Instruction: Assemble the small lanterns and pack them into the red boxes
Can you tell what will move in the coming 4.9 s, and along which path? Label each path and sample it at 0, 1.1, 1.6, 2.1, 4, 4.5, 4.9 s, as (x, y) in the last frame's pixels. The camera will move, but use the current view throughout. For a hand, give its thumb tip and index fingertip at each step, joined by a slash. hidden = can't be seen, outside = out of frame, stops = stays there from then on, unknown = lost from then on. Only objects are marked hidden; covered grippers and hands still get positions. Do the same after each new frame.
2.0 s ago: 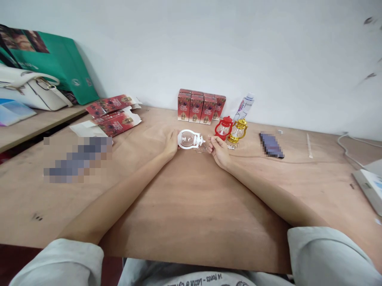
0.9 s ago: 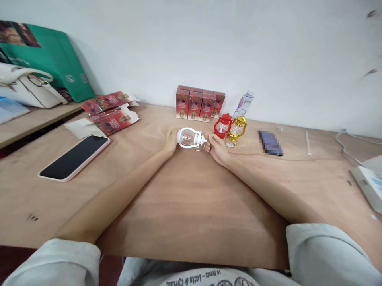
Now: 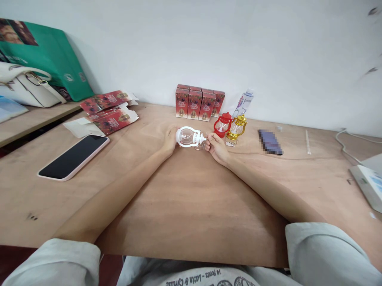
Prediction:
white mini lantern: (189, 137) (188, 137) (188, 137) (187, 136) (197, 146) (190, 153) (190, 153)
red lantern box: (109, 122) (109, 122) (109, 122) (109, 122) (109, 122) (112, 119) (118, 121)
right hand: (206, 133)/(208, 138) (204, 135)/(207, 140) (205, 133)/(206, 139) (204, 133)/(208, 140) (197, 148)/(198, 140) (192, 155)/(196, 153) (201, 147)/(198, 152)

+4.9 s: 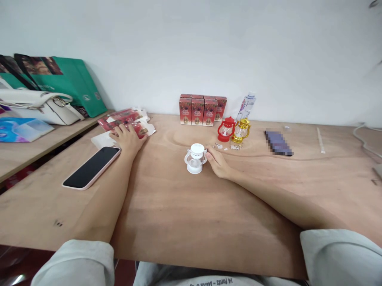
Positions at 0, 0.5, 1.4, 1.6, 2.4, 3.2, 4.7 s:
red lantern box: (128, 133) (134, 132) (172, 121) (181, 122) (180, 117) (181, 118) (184, 127)
left hand: (147, 134)/(131, 127) (152, 134)/(139, 125) (179, 116)/(165, 103) (187, 125)/(178, 104) (187, 120)/(180, 103) (183, 133)/(181, 100) (176, 115)/(182, 109)
right hand: (206, 153)/(204, 157) (203, 153)/(198, 153) (185, 119)/(190, 100) (182, 120)/(188, 98) (184, 122)/(198, 92) (187, 133)/(182, 103) (187, 125)/(183, 108)

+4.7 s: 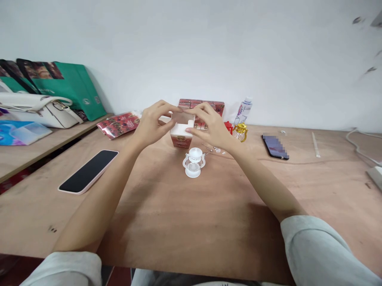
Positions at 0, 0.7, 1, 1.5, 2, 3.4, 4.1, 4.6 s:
red lantern box: (182, 132) (180, 130) (181, 132) (179, 134) (181, 134) (182, 140) (181, 137) (181, 136)
left hand: (175, 120)/(181, 114) (176, 122)/(180, 108) (189, 133)/(187, 101) (189, 138)/(180, 100) (189, 143)/(187, 112) (192, 147)/(194, 124) (192, 144)/(189, 112) (191, 146)/(190, 117)
right hand: (185, 130)/(182, 113) (184, 137)/(178, 123) (185, 131)/(188, 115) (185, 130)/(189, 120) (199, 109)/(201, 111) (196, 118)/(197, 119) (189, 125)/(191, 121) (190, 127)/(192, 131)

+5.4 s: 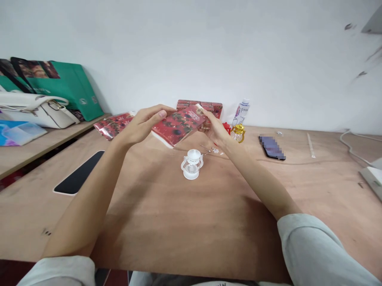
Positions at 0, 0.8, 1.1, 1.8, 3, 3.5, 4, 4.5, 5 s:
white mini lantern: (192, 164) (192, 164) (192, 164) (192, 165) (194, 159) (197, 128) (204, 123) (199, 129) (195, 130)
red lantern box: (178, 126) (173, 142) (174, 144) (172, 143) (163, 163) (170, 158) (179, 153) (188, 148) (189, 148)
left hand: (170, 112)/(178, 114) (166, 126)/(166, 127) (169, 127)/(165, 120) (175, 144)/(168, 126) (163, 167)/(177, 148) unknown
right hand: (202, 109)/(202, 117) (191, 125)/(192, 132) (193, 149)/(193, 144) (193, 166)/(194, 159) (197, 162)/(198, 151) (203, 131)/(206, 121) (207, 123)/(215, 116) (197, 133)/(201, 121) (192, 134)/(191, 122)

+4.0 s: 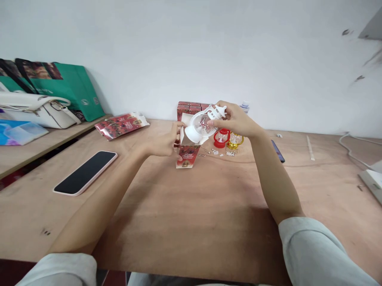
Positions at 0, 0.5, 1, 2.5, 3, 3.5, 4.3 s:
white mini lantern: (204, 125) (199, 131) (195, 132) (194, 134) (194, 139) hidden hidden
red lantern box: (179, 155) (188, 149) (188, 150) (190, 152) stops
right hand: (207, 125)/(215, 118) (197, 134)/(201, 123) (191, 136)/(191, 123) (189, 142)/(191, 127) (192, 143)/(190, 138) (204, 130)/(201, 120) (194, 141)/(185, 135)

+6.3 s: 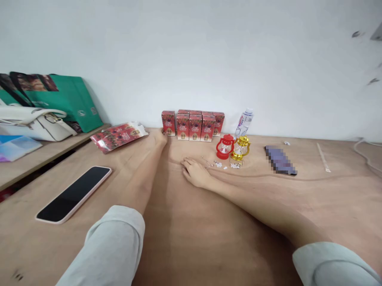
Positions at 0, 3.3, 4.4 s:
flattened red box: (112, 130) hidden (142, 135)
right hand: (183, 169)/(180, 164) (187, 176)/(185, 171) (196, 133)/(201, 133)

